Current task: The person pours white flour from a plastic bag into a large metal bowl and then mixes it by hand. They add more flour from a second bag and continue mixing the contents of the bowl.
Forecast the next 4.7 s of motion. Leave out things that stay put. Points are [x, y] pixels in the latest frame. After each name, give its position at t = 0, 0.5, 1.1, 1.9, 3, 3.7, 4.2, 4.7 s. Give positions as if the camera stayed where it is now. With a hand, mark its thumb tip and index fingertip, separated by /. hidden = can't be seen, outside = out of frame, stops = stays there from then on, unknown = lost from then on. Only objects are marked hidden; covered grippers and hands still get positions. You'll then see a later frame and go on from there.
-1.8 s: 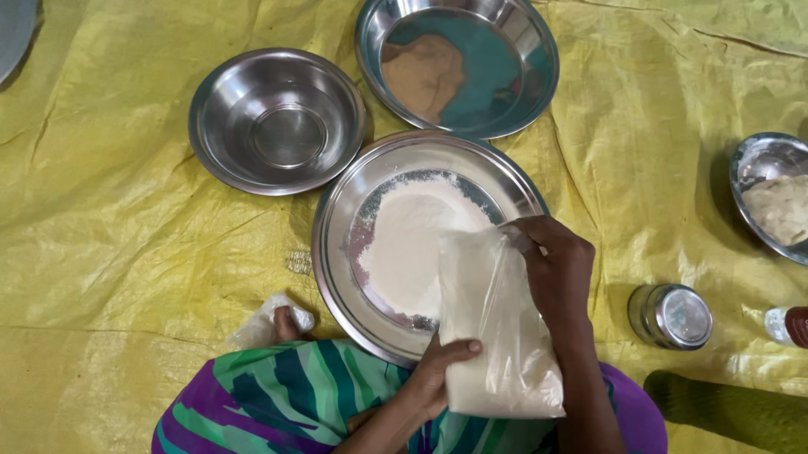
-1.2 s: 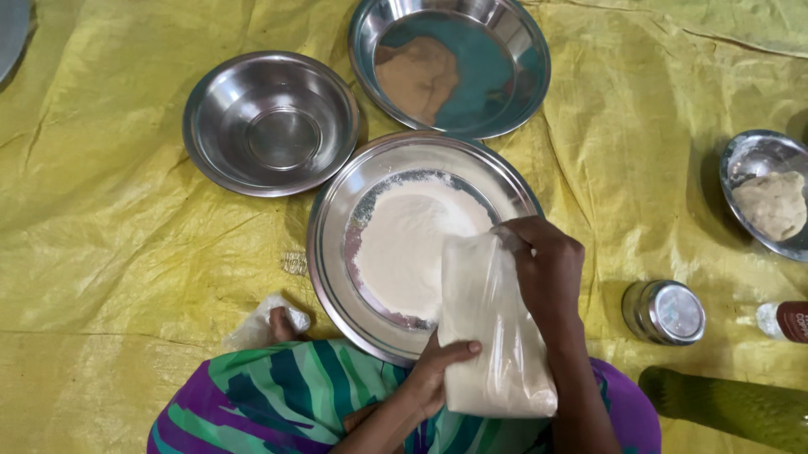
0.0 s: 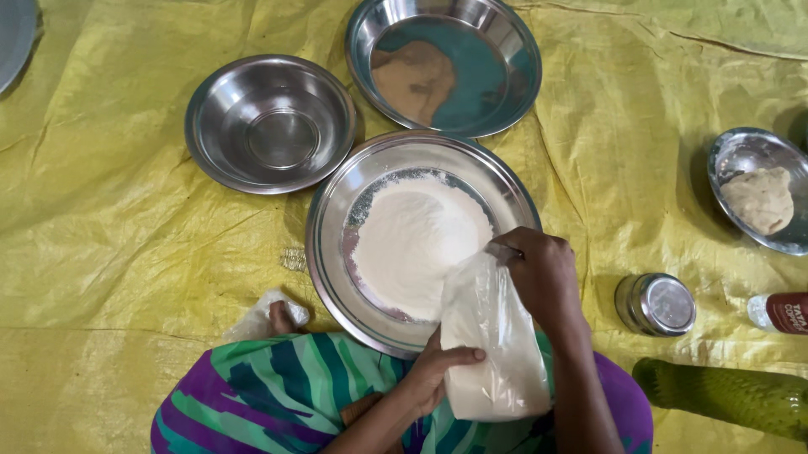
clear plastic bag of flour: [492, 340] [498, 382] [509, 435] [492, 402] outside outside [217, 307] [223, 286]
left hand: [478, 358]/[473, 323] [449, 325]/[460, 323] [446, 292]/[421, 278] [453, 267]/[453, 264] [468, 381]/[460, 382] [176, 246]/[165, 246] [174, 269]/[163, 267] [150, 274]/[111, 244]
right hand: [503, 249]/[495, 240] [541, 321]/[536, 310] [523, 364]/[515, 348] [513, 363]/[497, 341] outside [385, 315]/[379, 299] [319, 298]/[308, 285] [310, 244]/[290, 233]

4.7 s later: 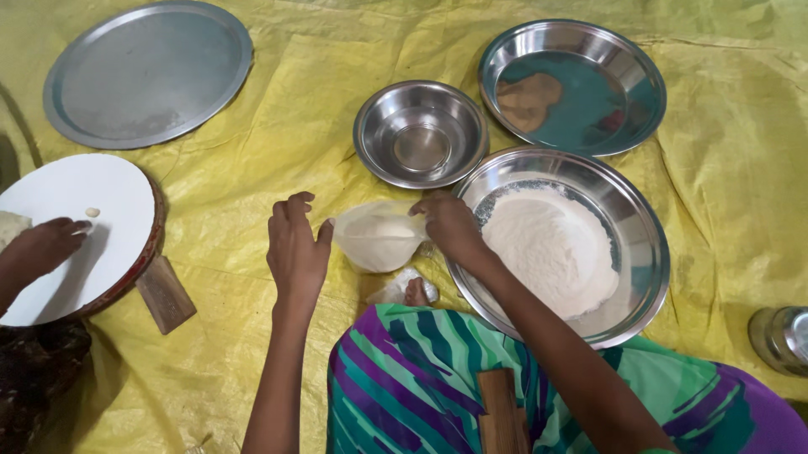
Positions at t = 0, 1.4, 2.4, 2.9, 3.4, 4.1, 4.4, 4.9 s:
clear plastic bag of flour: [379, 236] [373, 229] [373, 229] [376, 236] [364, 246] [291, 390] [315, 383] [307, 402]
left hand: [328, 226]/[310, 200] [456, 263]/[455, 247] [441, 264]/[444, 245] [329, 250]/[340, 239] [327, 268]/[306, 238] [262, 339]/[287, 352] [281, 394]/[294, 408] [283, 410]/[291, 420]
right hand: [429, 223]/[414, 213] [517, 298]/[513, 272] [515, 295]/[514, 274] [435, 231]/[416, 224] [396, 229]/[400, 221] [318, 437]/[315, 433] [285, 405]/[289, 408] [290, 407]/[271, 378]

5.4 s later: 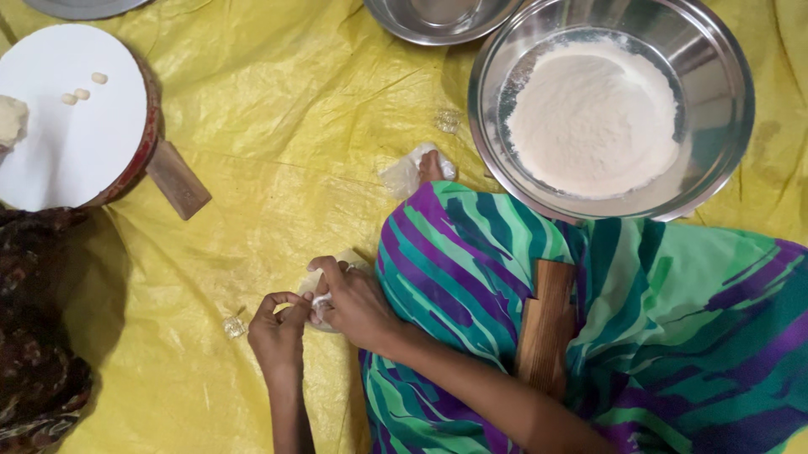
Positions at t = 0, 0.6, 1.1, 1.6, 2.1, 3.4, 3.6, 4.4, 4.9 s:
clear plastic bag of flour: [328, 290] [325, 297] [326, 293] [322, 293] [318, 308] [323, 310] [325, 309] hidden hidden
left hand: [306, 296]/[303, 299] [293, 305]/[305, 314] [288, 297]/[292, 293] [258, 320]/[261, 318] [302, 329]/[305, 320] [302, 327]/[299, 323] [301, 329]/[299, 327] [347, 292]/[345, 280] [370, 247]/[367, 234]
right hand: [320, 309]/[315, 268] [328, 303]/[322, 295] [324, 329]/[329, 324] [323, 345]/[323, 336] [312, 324]/[316, 320] [327, 335]/[327, 325] [317, 333]/[324, 321] unknown

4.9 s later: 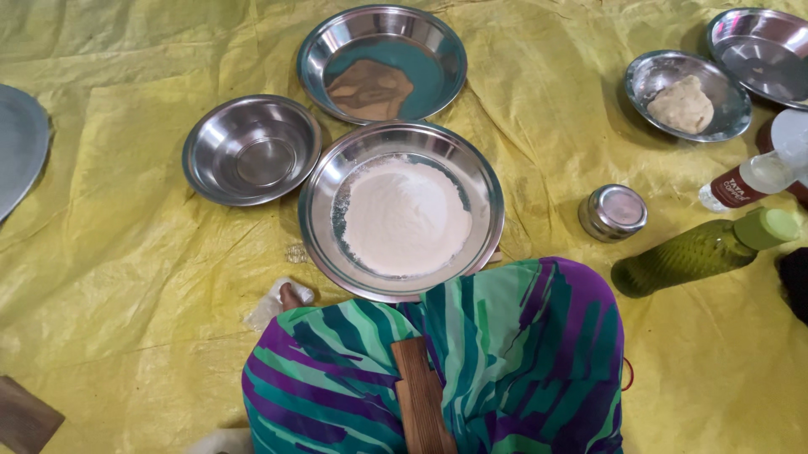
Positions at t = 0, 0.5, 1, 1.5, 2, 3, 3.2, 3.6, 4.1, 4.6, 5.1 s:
clear plastic bag of flour: hidden [195, 332] [550, 188] [531, 162] [524, 157] stops
left hand: [252, 375]/[247, 363] [275, 299]/[268, 286] [286, 292]/[277, 278] [291, 254]/[269, 236] [321, 250]/[305, 247] [310, 218]/[297, 219] stops

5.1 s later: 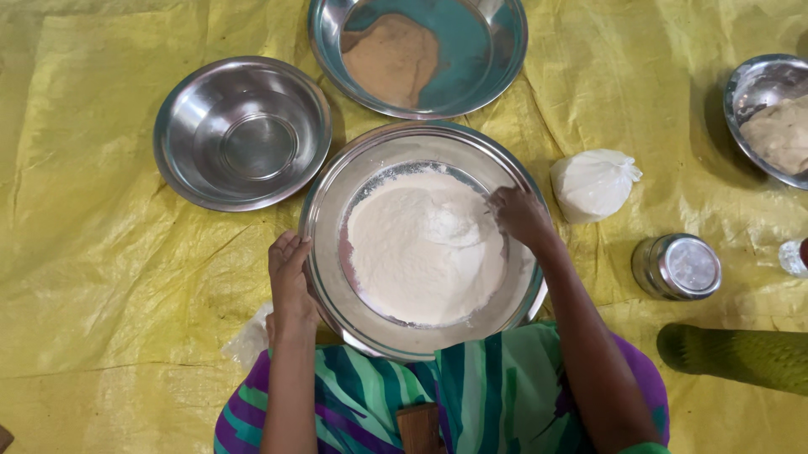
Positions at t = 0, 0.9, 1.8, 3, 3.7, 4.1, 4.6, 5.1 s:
right hand: [492, 209]/[483, 202] [503, 234]/[502, 230] [481, 249]/[484, 259] [440, 262]/[443, 246] [453, 328]/[446, 328] [423, 306]/[390, 283] [432, 280]/[414, 260] [375, 331]/[364, 302]

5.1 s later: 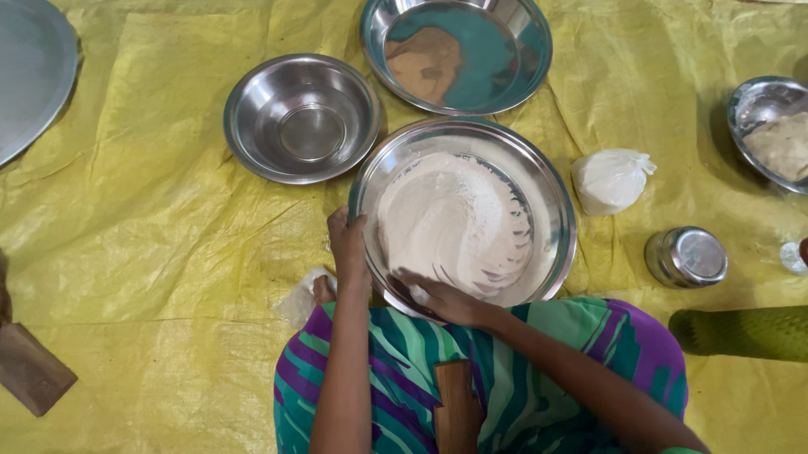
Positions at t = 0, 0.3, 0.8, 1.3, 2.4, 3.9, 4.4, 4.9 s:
right hand: [413, 288]/[399, 269] [414, 242]/[407, 222] [479, 201]/[455, 188] [379, 259]/[374, 239] [397, 221]/[389, 207] [444, 256]/[448, 227] stops

